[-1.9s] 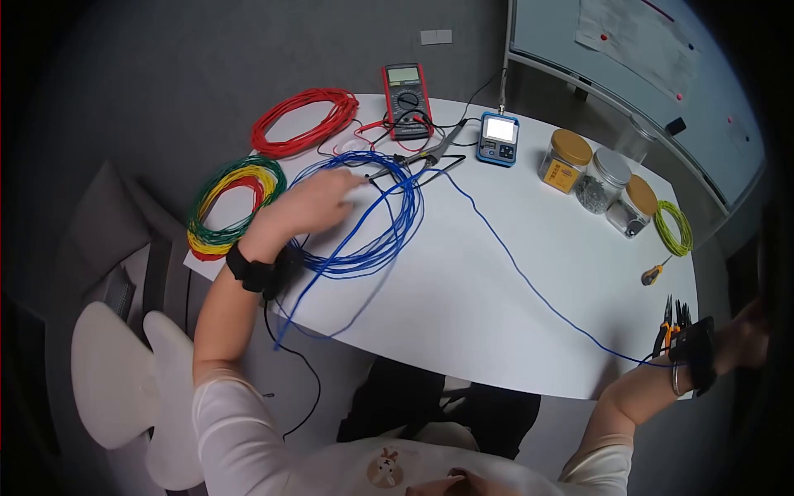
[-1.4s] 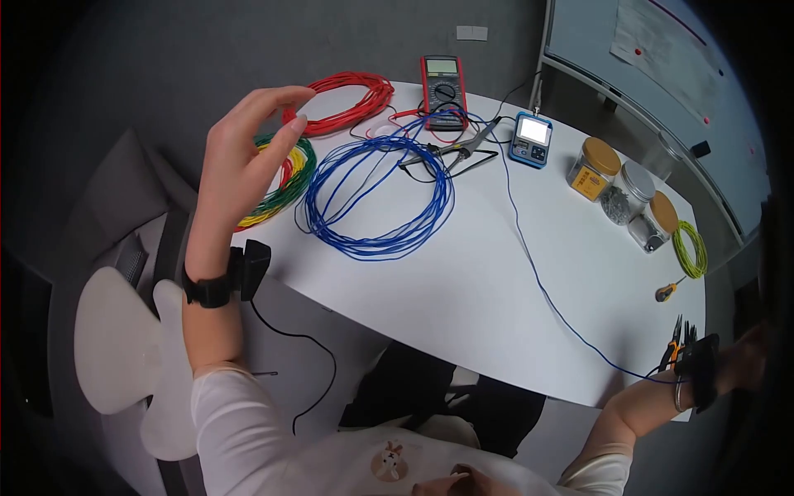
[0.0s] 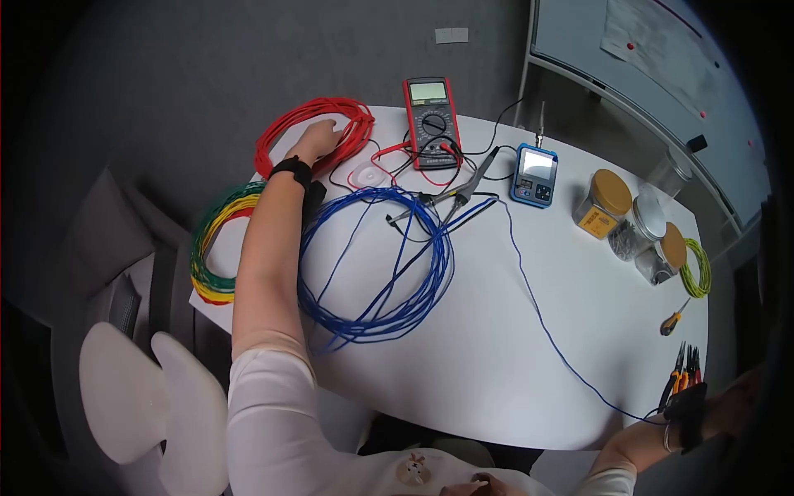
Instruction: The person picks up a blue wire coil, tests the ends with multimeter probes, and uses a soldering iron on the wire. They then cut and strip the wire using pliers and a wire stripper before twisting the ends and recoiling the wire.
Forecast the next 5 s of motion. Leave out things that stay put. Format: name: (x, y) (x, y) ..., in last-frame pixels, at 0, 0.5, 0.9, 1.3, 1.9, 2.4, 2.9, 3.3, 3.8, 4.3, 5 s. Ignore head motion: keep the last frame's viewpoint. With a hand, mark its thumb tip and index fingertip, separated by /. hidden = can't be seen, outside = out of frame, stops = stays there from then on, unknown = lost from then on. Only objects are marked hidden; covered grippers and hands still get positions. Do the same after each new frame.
blue wire coil: (375, 265) (375, 264) (372, 264) (368, 263) (372, 265) (374, 270) (392, 338) (357, 331) (353, 291) (372, 312) (413, 321)
red cable coil: (314, 138) (314, 140) (316, 139) (304, 145) (332, 152) stops
left hand: (341, 134)/(334, 126) (353, 133)/(341, 135) (351, 87)/(343, 95) (387, 112)/(375, 113) (368, 193)/(353, 159) (384, 174)/(386, 147) (300, 277)/(319, 258) (286, 280)/(287, 261) (496, 323)/(502, 285) (562, 351)/(588, 298) (580, 336)/(579, 331)

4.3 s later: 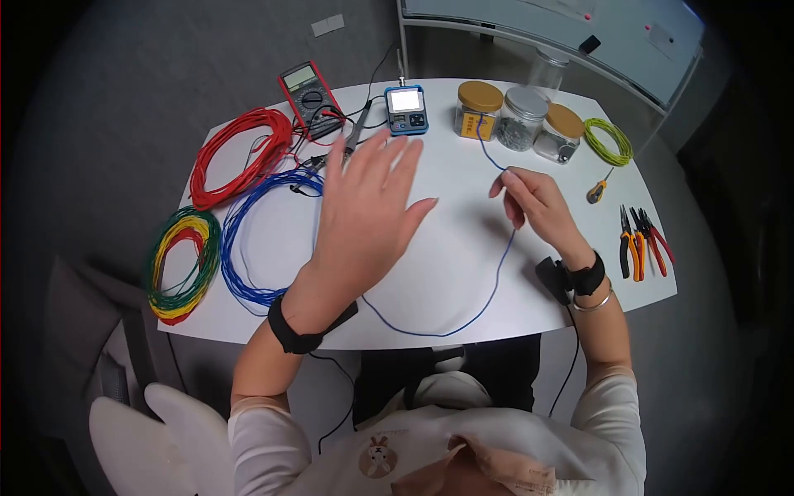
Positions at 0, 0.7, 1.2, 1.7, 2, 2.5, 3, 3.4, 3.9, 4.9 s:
blue wire coil: (278, 238) (301, 231) (285, 237) (282, 244) (274, 235) (288, 242) (283, 241) (277, 237) (291, 241) (308, 245)
left hand: (428, 201)/(418, 145) (476, 206)/(476, 204) (451, 239)/(447, 241) (436, 354)/(465, 309) (401, 265)/(409, 219) (416, 243)/(415, 228) (414, 233)/(416, 222) (428, 230)/(436, 247) (419, 205)/(428, 220) (425, 230)/(427, 233)
right hand: (506, 175)/(497, 200) (497, 209)/(493, 193) (478, 226)/(496, 225) (480, 225)/(495, 222) (479, 204)/(490, 200) (492, 239)/(503, 232) (517, 158)/(531, 173) (379, 185)/(394, 181) (361, 158)/(358, 154) (294, 136)/(291, 132)

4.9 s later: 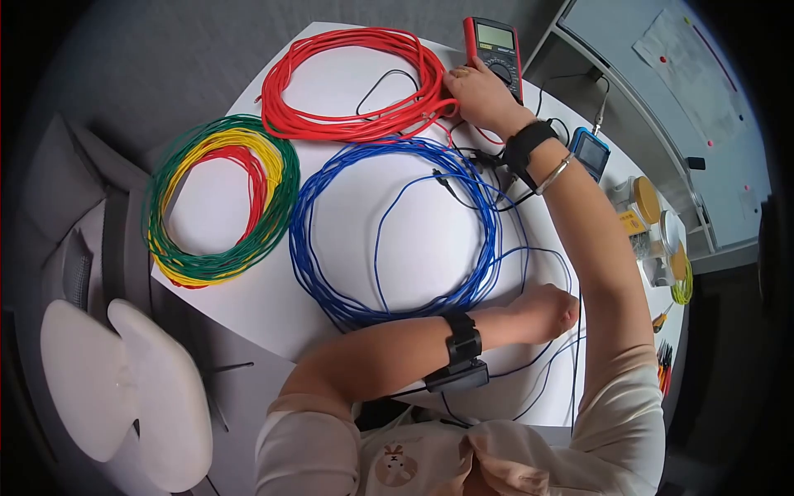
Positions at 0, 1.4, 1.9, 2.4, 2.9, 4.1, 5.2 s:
red cable coil: (354, 84) (355, 83) (352, 61) (360, 47) (362, 67) (459, 114) (490, 182)
red multimeter probe: hidden hidden (447, 94) (575, 91) (725, 135) (621, 375) (574, 358)
black multimeter probe: hidden hidden hidden hidden hidden (633, 372) (583, 364)
small white round disc: hidden hidden (407, 121) (407, 121) (448, 151) (399, 178) (399, 178)
left hand: (566, 320)/(564, 322) (409, 148)/(394, 104) (396, 78)/(376, 70) (397, 54)/(385, 53) (411, 85)/(390, 79) (612, 171)/(598, 134) (602, 267)/(594, 264)
right hand: (455, 98)/(452, 89) (470, 104)/(463, 94) (487, 71)/(479, 58) (441, 92)/(435, 89) (724, 149)/(726, 118) (627, 369)/(612, 371) (580, 368)/(578, 354)

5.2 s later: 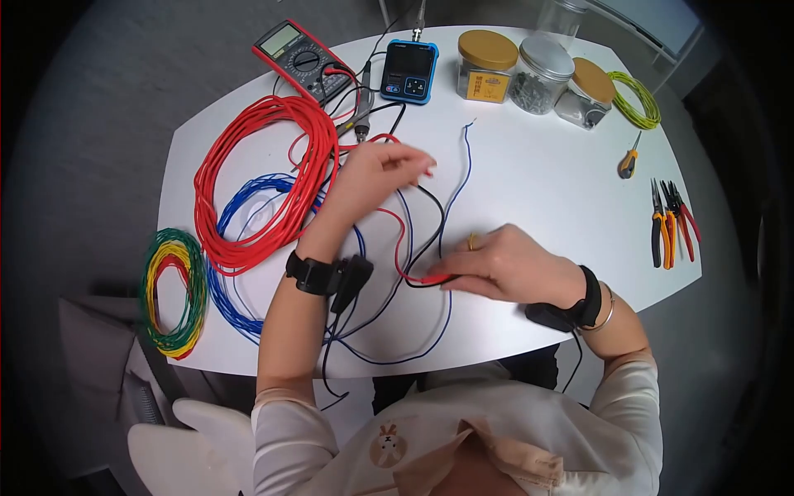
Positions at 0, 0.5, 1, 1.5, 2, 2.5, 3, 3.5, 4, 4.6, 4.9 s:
red multimeter probe: (439, 278) (396, 167) (396, 171) (389, 146) (378, 137) (388, 136) (410, 159) (408, 151) (402, 146) (415, 164) (405, 150)
black multimeter probe: (457, 279) (428, 165) (432, 157) (445, 151) (448, 153) (474, 138) (482, 220) (551, 154) (473, 173) (463, 175) (474, 170)
left hand: (426, 162)/(430, 163) (427, 201)/(429, 174) (422, 187)/(421, 174) (393, 143)/(397, 173) (391, 132)/(404, 129) (404, 134)/(414, 135) (426, 165)/(429, 164) (422, 159)/(428, 163) (416, 153)/(422, 159) (424, 171)/(421, 160) (420, 164)/(417, 158)
right hand: (454, 285)/(438, 272) (409, 175)/(405, 164) (415, 174)/(401, 167) (418, 173)/(430, 150) (428, 172)/(423, 141) (469, 157)/(482, 151) (473, 222)/(468, 206) (572, 105)/(540, 133) (475, 170)/(471, 169) (459, 179)/(455, 178) (463, 173)/(464, 174)

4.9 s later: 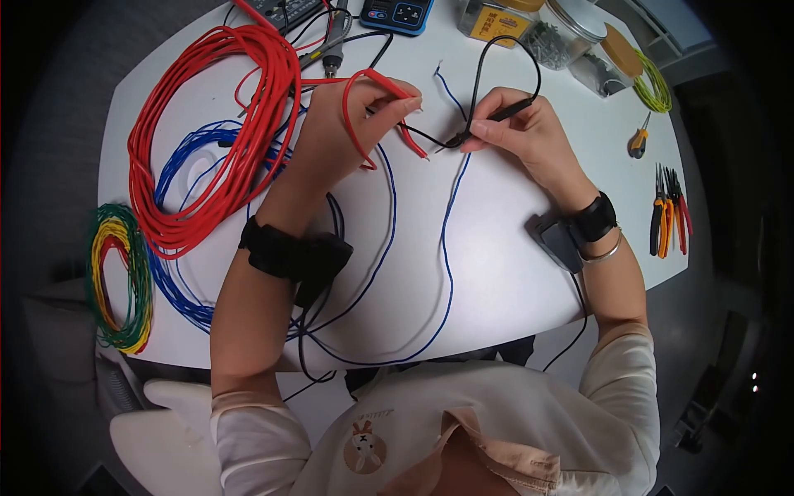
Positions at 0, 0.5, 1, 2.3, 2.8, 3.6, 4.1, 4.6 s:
red multimeter probe: (393, 88) (394, 88) (392, 73) (393, 34) (396, 34) (404, 34) (416, 39) (416, 39)
black multimeter probe: (486, 124) (481, 128) (478, 127) (472, 125) (476, 124) (475, 119) (469, 125) (469, 125)
left hand: (414, 109)/(408, 101) (415, 106)/(410, 100) (418, 84)/(407, 73) (411, 48)/(401, 48) (413, 44)/(406, 42) (424, 44)/(419, 43) (437, 49)/(430, 50) (437, 51)/(428, 52)
right hand: (472, 126)/(471, 126) (464, 138)/(463, 138) (461, 134)/(460, 135) (458, 135)/(456, 136) (464, 129)/(460, 129) (466, 125)/(460, 124) (458, 133)/(454, 135) (459, 133)/(455, 133)

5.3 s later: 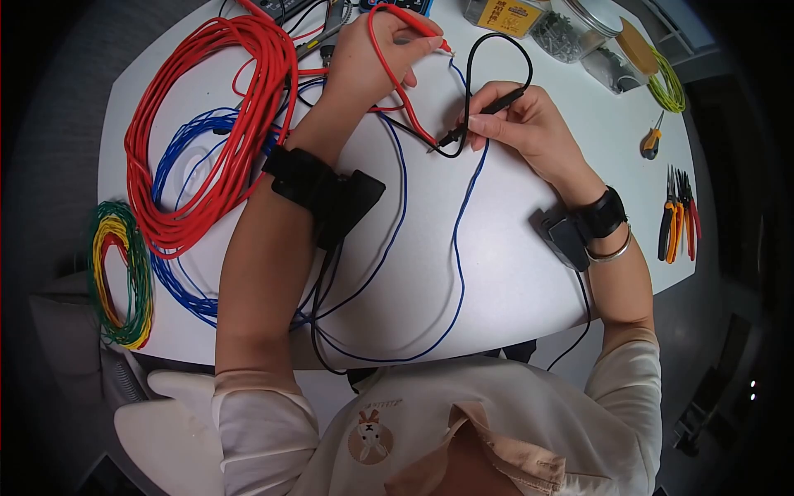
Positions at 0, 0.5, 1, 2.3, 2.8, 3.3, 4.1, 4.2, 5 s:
right hand: (472, 122)/(465, 122) (477, 106)/(473, 106) unknown

